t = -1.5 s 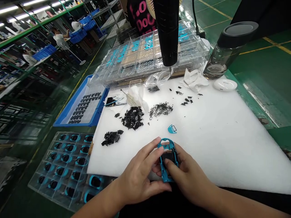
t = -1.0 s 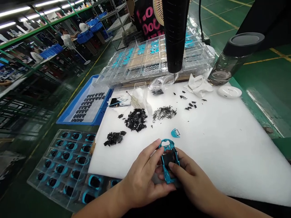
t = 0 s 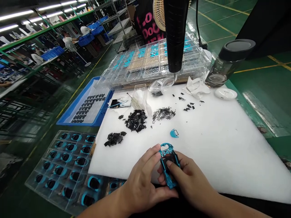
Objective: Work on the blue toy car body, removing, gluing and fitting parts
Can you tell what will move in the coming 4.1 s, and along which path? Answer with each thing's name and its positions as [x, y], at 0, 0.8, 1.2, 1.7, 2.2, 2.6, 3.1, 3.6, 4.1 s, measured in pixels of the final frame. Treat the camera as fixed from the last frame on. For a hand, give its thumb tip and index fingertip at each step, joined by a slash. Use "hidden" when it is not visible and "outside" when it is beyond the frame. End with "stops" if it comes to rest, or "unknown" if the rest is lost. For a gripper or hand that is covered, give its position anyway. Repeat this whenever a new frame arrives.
blue toy car body: [170, 165] [170, 167] [167, 162] [167, 164] [161, 163] [162, 164] [163, 165] [164, 166] [171, 164]
left hand: [177, 196]/[160, 154] [177, 193]/[158, 156] [173, 195]/[155, 147] [168, 202]/[152, 144] [156, 171]/[153, 142] [155, 170]/[152, 144] [155, 172]/[153, 145] [155, 167]/[155, 146] [157, 150]/[160, 144]
right hand: [164, 158]/[162, 166] [166, 157]/[161, 167] [170, 157]/[159, 156] [174, 163]/[159, 155] [164, 176]/[162, 148] [168, 174]/[167, 150] [169, 173]/[168, 152] [169, 171]/[167, 153] [171, 150]/[167, 164]

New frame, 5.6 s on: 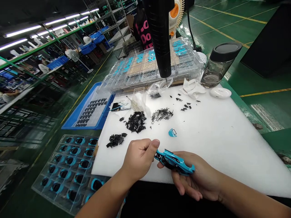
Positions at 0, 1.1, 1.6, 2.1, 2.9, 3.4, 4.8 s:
blue toy car body: [174, 162] [169, 154] [169, 153] [168, 156] [170, 160] [171, 159] hidden
left hand: [156, 141]/[156, 154] [145, 150]/[147, 140] [146, 152]/[150, 147] [146, 153]/[150, 148] [146, 153]/[150, 149] [146, 154]/[151, 150] [127, 143]/[127, 144]
right hand: [171, 159]/[158, 166] [173, 143]/[160, 149] [175, 144]/[162, 147] [174, 148]/[163, 148] [174, 154]/[163, 151] [174, 149]/[165, 151] unknown

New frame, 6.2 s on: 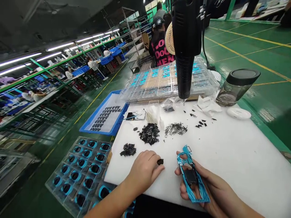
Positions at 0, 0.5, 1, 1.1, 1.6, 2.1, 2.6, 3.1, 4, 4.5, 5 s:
blue toy car body: [192, 177] [191, 177] [191, 178] [192, 178] [190, 179] [189, 178] [190, 180] [190, 181] [191, 182] [193, 186] [199, 196]
small black plastic part: [160, 162] [162, 164] [160, 164] [159, 164] [157, 164] [158, 165] [175, 161] [183, 160] [182, 160] [183, 162] hidden
left hand: [162, 166]/[161, 159] [160, 168]/[161, 168] [160, 167]/[167, 161] [159, 166]/[167, 162] [157, 169]/[157, 159] [157, 166]/[161, 163] [174, 163]/[177, 160] [182, 160]/[183, 160] [180, 161]/[182, 159] [178, 160]/[186, 160] [180, 170]/[193, 165]
right hand: [193, 161]/[178, 164] [191, 161]/[179, 163] [193, 161]/[177, 165] [194, 162]/[178, 163] [191, 162]/[178, 166] [192, 161]/[177, 163] [192, 161]/[176, 165] [193, 162]/[178, 170] [191, 162]/[178, 167] [191, 164]/[178, 164] [189, 165]/[179, 166]

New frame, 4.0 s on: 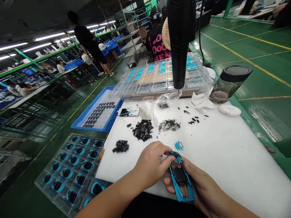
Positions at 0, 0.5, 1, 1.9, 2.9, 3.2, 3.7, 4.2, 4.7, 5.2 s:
blue toy car body: [181, 176] [182, 180] [187, 190] [186, 186] stops
white glue bottle: [156, 121] [156, 121] [156, 121] [156, 121] [158, 139] [155, 142] [166, 164] [170, 168] stops
left hand: [171, 156]/[173, 154] [169, 155]/[177, 156] [171, 165]/[183, 160] [152, 130]/[149, 126] [159, 138]/[156, 134] [156, 151]/[155, 138] [171, 183]/[171, 158] [177, 190]/[176, 162] [179, 193]/[178, 162] [178, 191]/[177, 163]

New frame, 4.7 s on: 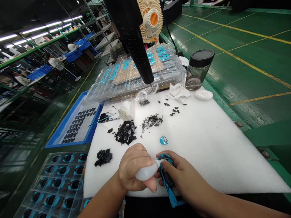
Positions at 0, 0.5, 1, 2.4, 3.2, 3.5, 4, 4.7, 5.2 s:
white glue bottle: [148, 171] [148, 172] [128, 167] hidden [105, 108] [83, 119] [131, 144] [80, 123] [85, 126]
thin metal rod: [107, 117] [107, 117] [107, 117] [107, 117] [110, 113] [111, 112] [155, 146] [105, 112] [112, 114]
left hand: [157, 195]/[155, 162] [155, 194]/[154, 163] [128, 185]/[133, 158] unknown

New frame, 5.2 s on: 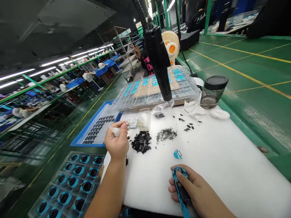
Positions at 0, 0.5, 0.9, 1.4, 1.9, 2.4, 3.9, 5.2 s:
white glue bottle: [116, 131] [155, 153] [152, 153] [146, 149] [122, 117] [127, 118] [148, 154] [147, 152]
thin metal rod: [132, 123] [174, 161] [172, 160] [168, 154] [133, 118] [137, 120] [165, 162] [165, 160]
left hand: [126, 125]/[125, 123] [166, 153]/[167, 149] [164, 152]/[166, 149] [155, 145]/[156, 143] [128, 114]/[128, 112] [130, 116]/[130, 116] [160, 154]/[161, 149] [160, 152]/[160, 148]

